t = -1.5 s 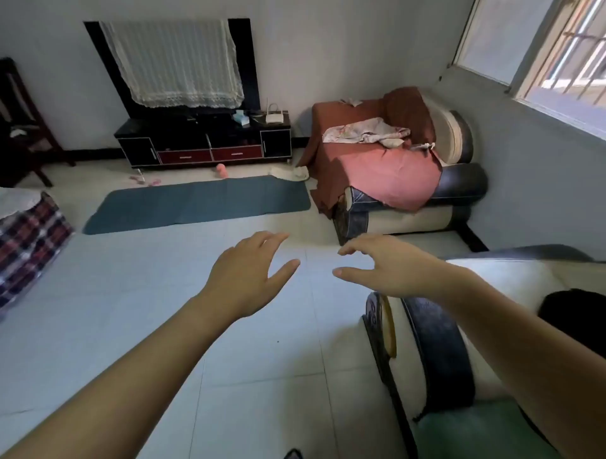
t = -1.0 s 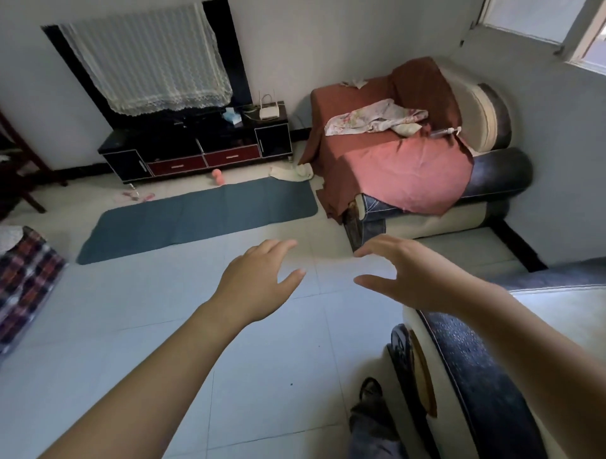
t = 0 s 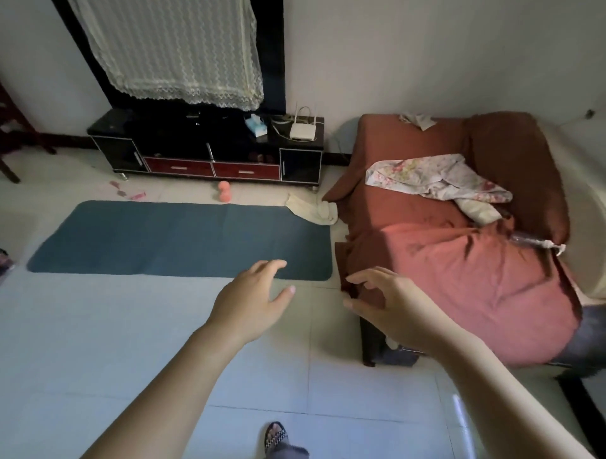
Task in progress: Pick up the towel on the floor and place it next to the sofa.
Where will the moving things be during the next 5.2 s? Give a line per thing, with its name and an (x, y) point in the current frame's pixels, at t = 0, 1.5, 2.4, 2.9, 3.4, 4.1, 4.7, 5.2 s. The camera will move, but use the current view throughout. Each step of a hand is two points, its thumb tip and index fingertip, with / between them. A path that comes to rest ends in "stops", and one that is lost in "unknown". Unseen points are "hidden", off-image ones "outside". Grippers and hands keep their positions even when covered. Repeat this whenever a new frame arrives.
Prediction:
cream white towel: (312, 210) (312, 210) (312, 210) (312, 210) (313, 211) (312, 212) (316, 212) (316, 192)
left hand: (291, 281)/(286, 256) (310, 125)/(307, 124) (309, 157)/(307, 156) (308, 205)/(306, 201) (307, 232)/(299, 220) (307, 228)/(299, 215) (310, 210)/(309, 211) (300, 209)/(299, 207)
right hand: (346, 299)/(345, 276) (330, 131)/(331, 131) (321, 160)/(322, 159) (319, 206)/(323, 202) (313, 221)/(318, 209) (318, 219)/(318, 218) (323, 211)/(322, 206) (320, 179)/(321, 176)

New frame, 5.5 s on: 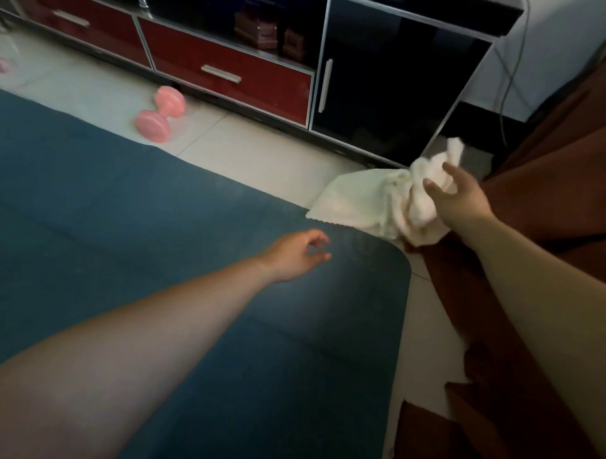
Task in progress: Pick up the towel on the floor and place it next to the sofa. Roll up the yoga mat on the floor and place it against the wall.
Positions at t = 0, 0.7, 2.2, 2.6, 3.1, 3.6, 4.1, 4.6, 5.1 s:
cream white towel: (393, 201) (382, 214) stops
blue and green yoga mat: (175, 251) (175, 251) (120, 267) (53, 254) (81, 268) (91, 252) (58, 240) (108, 261) (117, 263)
left hand: (329, 253)/(328, 243) (320, 301)/(319, 286) (322, 334)/(323, 297) (230, 301)/(227, 271) (215, 318)/(220, 286) (205, 286)/(205, 261) (191, 254)/(198, 240) (120, 291)/(114, 281) (152, 271)/(152, 266)
right hand: (424, 177)/(442, 164) (376, 325)/(397, 309) (354, 308)/(360, 278) (264, 285)/(273, 249) (256, 285)/(263, 245) (222, 277)/(235, 243) (209, 262)/(214, 225) (154, 275)/(143, 253) (167, 267)/(170, 255)

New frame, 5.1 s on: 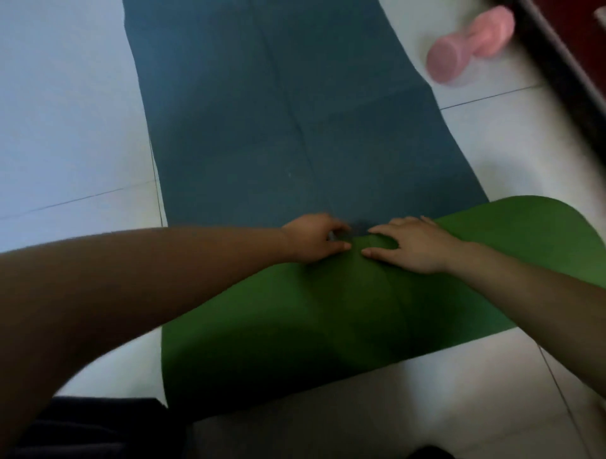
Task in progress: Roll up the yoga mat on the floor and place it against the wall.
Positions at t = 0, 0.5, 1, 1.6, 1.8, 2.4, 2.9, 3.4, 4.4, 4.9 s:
blue and green yoga mat: (317, 189) (331, 221) (326, 203) (312, 190) (311, 195) (304, 188) (303, 163) (293, 151) (293, 167) (291, 152)
left hand: (348, 243)/(347, 230) (366, 314)/(350, 273) (352, 302)/(346, 256) (354, 346)/(350, 271) (353, 342)/(350, 270) (336, 326)/(332, 274) (312, 263)/(306, 225) (302, 233)/(289, 187) (314, 264)/(302, 240) (290, 230)/(283, 208)
right hand: (363, 251)/(367, 229) (389, 291)/(383, 246) (388, 307)/(392, 242) (380, 343)/(374, 266) (388, 352)/(384, 259) (370, 317)/(368, 266) (347, 259)/(345, 198) (332, 229)/(332, 171) (354, 271)/(359, 234) (326, 224)/(324, 191)

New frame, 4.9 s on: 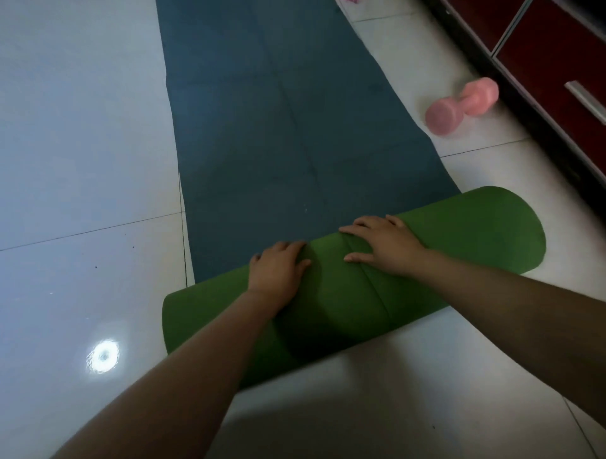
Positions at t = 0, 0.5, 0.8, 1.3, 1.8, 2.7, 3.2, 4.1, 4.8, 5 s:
blue and green yoga mat: (312, 189) (318, 190) (317, 192) (318, 187) (309, 192) (310, 186) (315, 174) (313, 178) (304, 164) (303, 164)
left hand: (310, 260)/(302, 239) (325, 281)/(310, 237) (319, 272)/(304, 235) (265, 287)/(254, 253) (214, 284)/(185, 264) (267, 291)/(262, 249) (295, 267)/(282, 223) (279, 242)/(270, 229) (295, 283)/(284, 212) (292, 268)/(281, 203)
right hand: (344, 255)/(341, 225) (339, 260)/(335, 226) (347, 294)/(334, 233) (308, 300)/(300, 238) (271, 295)/(267, 234) (299, 292)/(300, 234) (338, 298)/(316, 229) (336, 295)/(306, 227) (330, 284)/(318, 212) (336, 276)/(317, 204)

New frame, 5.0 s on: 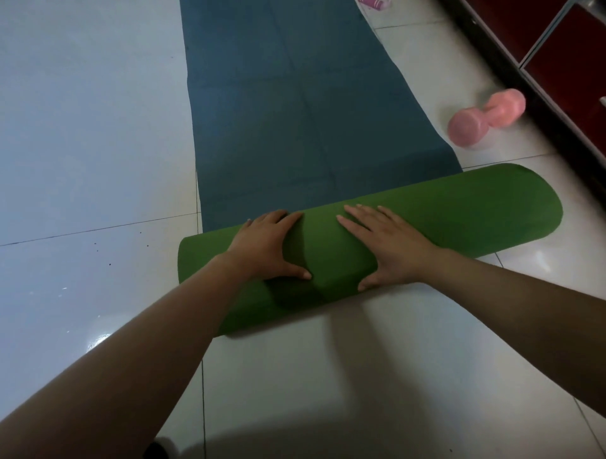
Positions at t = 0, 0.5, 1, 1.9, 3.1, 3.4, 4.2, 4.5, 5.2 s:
blue and green yoga mat: (327, 170) (327, 158) (325, 157) (327, 189) (325, 174) (319, 166) (321, 151) (322, 150) (331, 209)
left hand: (311, 276)/(301, 209) (310, 273)/(304, 209) (311, 259)/(313, 214) (294, 288)/(298, 225) (300, 304)/(303, 229) (295, 257)/(297, 206) (293, 274)/(292, 209) (294, 270)/(294, 215) (298, 311)/(300, 235)
right hand: (355, 287)/(338, 212) (354, 266)/(340, 193) (358, 259)/(349, 208) (353, 282)/(350, 218) (346, 282)/(347, 225) (344, 246)/(346, 200) (336, 267)/(335, 203) (340, 267)/(341, 217) (352, 310)/(350, 231)

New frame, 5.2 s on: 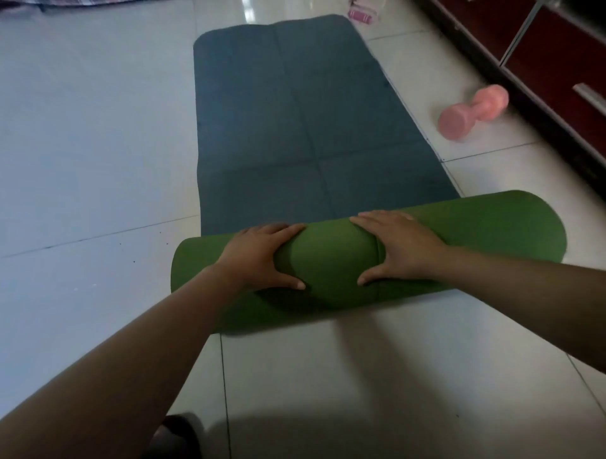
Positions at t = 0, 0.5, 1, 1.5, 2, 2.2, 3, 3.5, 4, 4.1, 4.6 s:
blue and green yoga mat: (331, 194) (323, 168) (321, 166) (322, 165) (322, 167) (327, 167) (328, 175) (332, 206) (329, 180) (327, 178) (325, 176)
left hand: (306, 285)/(305, 220) (319, 246)/(310, 201) (316, 236)/(307, 195) (316, 201)/(307, 185) (302, 202)/(293, 191) (300, 212)/(285, 194) (315, 275)/(313, 219) (318, 277)/(310, 220) (323, 230)/(316, 193) (324, 227)/(315, 189) (324, 259)/(314, 188)
right hand: (355, 282)/(350, 214) (340, 199)/(359, 174) (342, 250)/(342, 195) (345, 255)/(348, 184) (348, 258)/(346, 189) (348, 256)/(342, 188) (354, 264)/(351, 220) (356, 271)/(354, 213) (345, 216)/(353, 189) (346, 233)/(353, 192) (351, 255)/(350, 184)

